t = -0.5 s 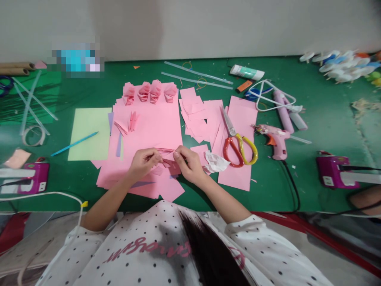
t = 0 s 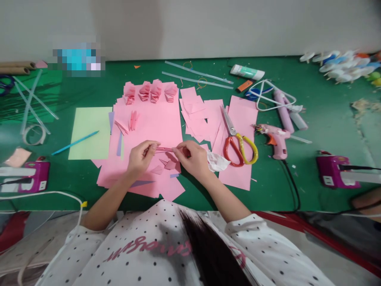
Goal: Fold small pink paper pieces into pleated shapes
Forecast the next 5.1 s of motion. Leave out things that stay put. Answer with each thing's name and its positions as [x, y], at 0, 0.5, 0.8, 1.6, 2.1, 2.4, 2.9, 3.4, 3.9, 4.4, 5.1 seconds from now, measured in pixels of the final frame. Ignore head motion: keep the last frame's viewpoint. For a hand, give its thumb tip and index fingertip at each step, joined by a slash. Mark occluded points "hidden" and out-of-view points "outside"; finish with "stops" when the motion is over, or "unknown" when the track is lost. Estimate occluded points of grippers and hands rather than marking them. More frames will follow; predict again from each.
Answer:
small pink folded paper piece: [163, 149] [157, 147] [162, 151] [159, 158] [164, 156] [164, 154] [166, 154] [168, 154] [167, 154] [165, 159] [168, 156]
left hand: [156, 145]/[159, 145] [149, 143]/[154, 141] [155, 146]/[157, 150] [157, 147]/[153, 152] [162, 152]/[155, 160] [165, 154]/[159, 163] [168, 157]/[163, 166] [168, 159]/[163, 161] [169, 160]/[162, 163] [168, 162]/[166, 161] unknown
right hand: [172, 149]/[177, 152] [173, 149]/[171, 147] [174, 151]/[169, 148] [166, 167]/[164, 149] [171, 162]/[165, 154] [171, 162]/[165, 156] [169, 158]/[169, 160] [173, 153]/[172, 155] [172, 157]/[171, 158] [169, 161]/[168, 160] [169, 159]/[176, 166]

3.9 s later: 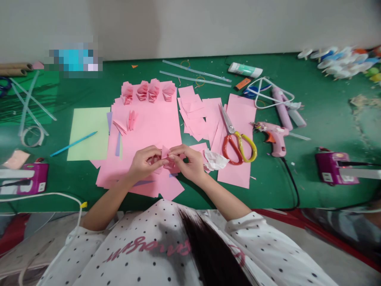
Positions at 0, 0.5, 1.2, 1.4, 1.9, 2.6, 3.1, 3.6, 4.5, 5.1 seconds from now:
right hand: [171, 156]/[169, 158] [168, 161]/[166, 159] [168, 158]/[175, 165] [169, 156]/[175, 164] [170, 156]/[176, 162] [170, 153]/[174, 161] [169, 154]/[174, 160] [164, 156]/[169, 159] [167, 161]/[164, 162] [170, 154]/[171, 153]

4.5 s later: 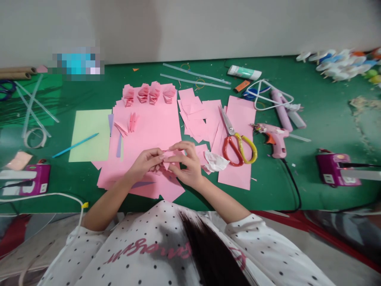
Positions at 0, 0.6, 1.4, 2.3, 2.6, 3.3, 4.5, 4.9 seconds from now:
right hand: [168, 162]/[165, 163] [170, 155]/[171, 155] [170, 153]/[173, 154] [168, 154]/[173, 160] stops

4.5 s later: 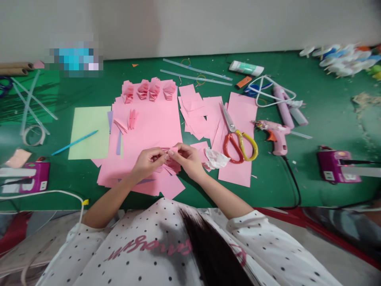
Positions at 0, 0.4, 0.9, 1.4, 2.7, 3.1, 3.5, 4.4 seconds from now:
small pink folded paper piece: [170, 154] [172, 154] [171, 154] [170, 154] [166, 161] [166, 161] [166, 161] hidden
left hand: [169, 156]/[165, 164] [170, 157]/[167, 164] [171, 158]/[167, 164] [169, 158]/[163, 165] [160, 150]/[157, 149] [155, 142]/[155, 144] [161, 148]/[156, 152] [163, 153]/[157, 164]
right hand: [169, 152]/[174, 158] [169, 152]/[175, 158] [169, 152]/[174, 158] [169, 151]/[171, 155] [171, 149]/[171, 146] [172, 147]/[170, 145] [169, 155]/[169, 142] [171, 152]/[170, 151]

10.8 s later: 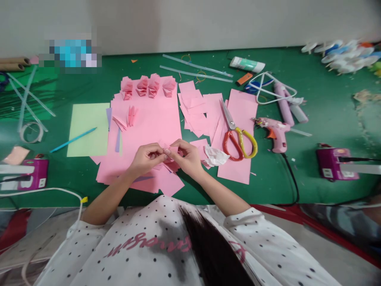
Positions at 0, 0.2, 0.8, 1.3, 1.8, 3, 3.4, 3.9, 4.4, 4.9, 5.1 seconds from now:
small pink folded paper piece: [168, 151] [168, 151] [167, 152] [161, 148] [164, 147] [166, 148] [167, 146] [168, 147] [168, 148] stops
left hand: [169, 155]/[162, 160] [170, 156]/[164, 161] [163, 148]/[165, 162] [160, 143]/[156, 151] [164, 148]/[158, 155] [165, 149]/[159, 153] [167, 150]/[159, 155] [168, 151]/[160, 155] [167, 153]/[160, 157] [166, 154]/[161, 161] [164, 152]/[161, 161]
right hand: [164, 151]/[170, 154] [166, 151]/[172, 157] [170, 153]/[168, 157] [167, 154]/[163, 151] [169, 149]/[169, 149] [171, 146]/[173, 147] [168, 148]/[174, 142] [168, 148]/[172, 154] [169, 148]/[174, 156] [170, 151]/[171, 155] [169, 152]/[171, 156]

